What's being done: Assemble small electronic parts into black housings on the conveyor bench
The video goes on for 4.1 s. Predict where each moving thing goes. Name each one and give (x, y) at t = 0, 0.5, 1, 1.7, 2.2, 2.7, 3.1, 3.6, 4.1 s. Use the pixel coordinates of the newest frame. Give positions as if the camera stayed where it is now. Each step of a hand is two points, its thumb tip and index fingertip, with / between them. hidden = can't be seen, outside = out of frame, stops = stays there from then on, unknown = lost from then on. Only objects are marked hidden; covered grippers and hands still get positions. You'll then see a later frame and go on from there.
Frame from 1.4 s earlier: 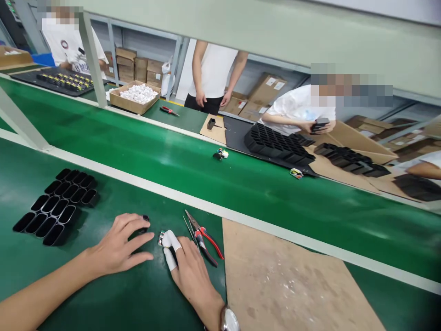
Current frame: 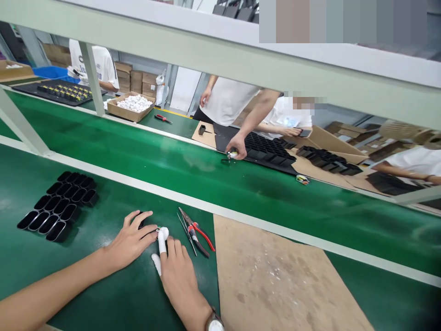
white-capped electronic module: (163, 234) (161, 234) (162, 232) (163, 230) (161, 231) (155, 237) stops
black plastic housing: (141, 221) (141, 221) (134, 222) (139, 219) (139, 219) (144, 232) stops
left hand: (152, 234)/(159, 234) (151, 236)/(158, 233) (143, 230)/(145, 203) (141, 230)/(143, 204) (140, 230)/(142, 205) (142, 237)/(149, 215) (141, 236)/(149, 216) (141, 237)/(150, 215) (145, 239)/(150, 214)
right hand: (158, 252)/(158, 237) (161, 247)/(163, 234) (160, 240)/(166, 227) (166, 238)/(170, 217) (166, 238)/(165, 218) (161, 248)/(163, 229) (159, 249)/(159, 232) (158, 247)/(160, 227) (158, 248)/(161, 227)

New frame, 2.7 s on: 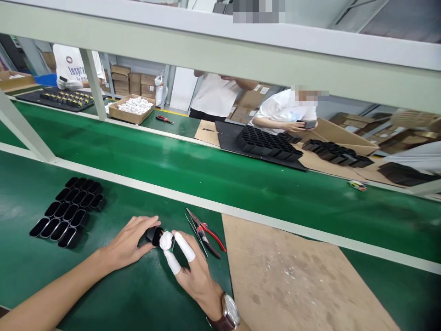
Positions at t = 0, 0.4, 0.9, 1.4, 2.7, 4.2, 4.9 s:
white-capped electronic module: (167, 241) (162, 242) (162, 240) (164, 240) (161, 239) (157, 242) (156, 242)
metal tweezers: (196, 235) (196, 235) (196, 235) (196, 235) (196, 235) (167, 240) (169, 238)
left hand: (152, 241)/(158, 218) (151, 240)/(159, 219) (151, 240)/(159, 218) (155, 243)/(159, 217) (153, 244)/(159, 234) stops
right hand: (173, 252)/(175, 233) (170, 253)/(171, 236) (169, 251)/(171, 231) (169, 251)/(172, 230) (168, 249)/(160, 243) (177, 249)/(167, 244) (182, 246)/(172, 242)

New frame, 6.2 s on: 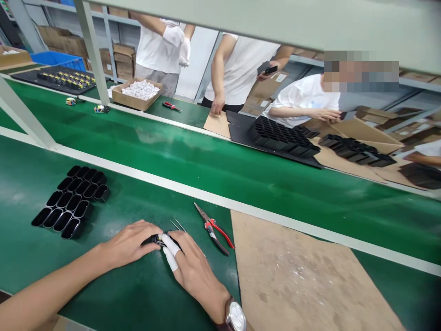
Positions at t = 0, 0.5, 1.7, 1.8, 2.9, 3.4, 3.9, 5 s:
white-capped electronic module: (158, 240) (157, 240) (164, 243) (164, 241) hidden hidden hidden (183, 249)
black plastic housing: (152, 241) (151, 240) (154, 243) (155, 241) (159, 218) (164, 228) (166, 224) (174, 251)
metal tweezers: (182, 230) (182, 230) (182, 230) (182, 230) (186, 230) (194, 232) (197, 235) (188, 243)
left hand: (157, 246)/(162, 235) (157, 245)/(161, 233) (157, 246)/(160, 236) (158, 246)/(161, 237) (152, 209)/(152, 210) (155, 216)/(153, 212) (159, 219)/(155, 205) (161, 238)/(171, 231)
right hand: (175, 252)/(162, 235) (169, 250)/(160, 233) (172, 251)/(168, 237) (173, 252)/(168, 237) (191, 239)/(182, 233) (197, 241)/(185, 235) (196, 239)/(186, 233) (195, 250)/(185, 250)

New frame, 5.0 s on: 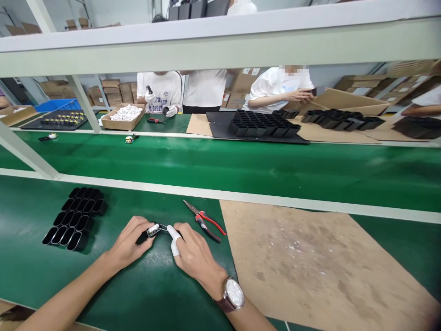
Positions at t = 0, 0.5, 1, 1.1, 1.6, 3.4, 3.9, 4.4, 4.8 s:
white-capped electronic module: (153, 230) (155, 231) (152, 228) (153, 229) (155, 232) (250, 174) stops
black plastic housing: (148, 234) (151, 232) (152, 228) (152, 228) (146, 228) (249, 177) stops
metal tweezers: (167, 230) (166, 231) (174, 223) (175, 224) (184, 228) (173, 228) (176, 223) (166, 228) (164, 228)
left hand: (151, 234)/(156, 225) (151, 236)/(157, 226) (150, 233)/(152, 224) (151, 234)/(153, 226) (150, 238)/(155, 234) unknown
right hand: (181, 239)/(172, 240) (178, 243)/(169, 246) (186, 232)/(175, 226) (186, 231)/(175, 224) (164, 240)/(156, 228) (180, 231)/(176, 224) (184, 229)/(177, 223) (176, 235)/(166, 227) (178, 237)/(167, 230)

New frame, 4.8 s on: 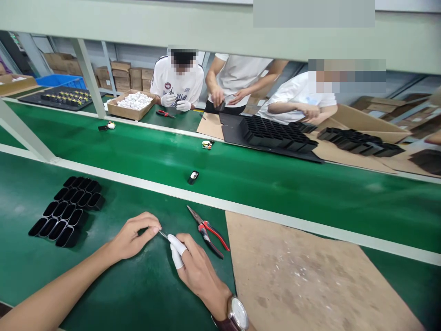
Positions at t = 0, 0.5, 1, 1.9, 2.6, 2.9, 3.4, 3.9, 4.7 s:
metal tweezers: (167, 237) (168, 234) (167, 236) (188, 223) (199, 236) stops
white-capped electronic module: (62, 154) (62, 154) (62, 154) (62, 154) (62, 154) (62, 154) (91, 158) (104, 160) (141, 246)
left hand: (157, 226)/(162, 230) (158, 229)/(163, 226) (159, 230)/(161, 233) (157, 228)/(156, 235) (156, 227)/(154, 236) (150, 225)/(158, 214) (104, 169)/(103, 158) (112, 162)/(108, 159) (114, 210)/(109, 202)
right hand: (180, 248)/(169, 239) (181, 246)/(172, 236) (181, 248)/(168, 238) (202, 237)/(192, 234) (183, 250)/(171, 246) (177, 254)/(163, 247) (170, 252)/(159, 243) (163, 252)/(160, 238) (165, 252)/(159, 237)

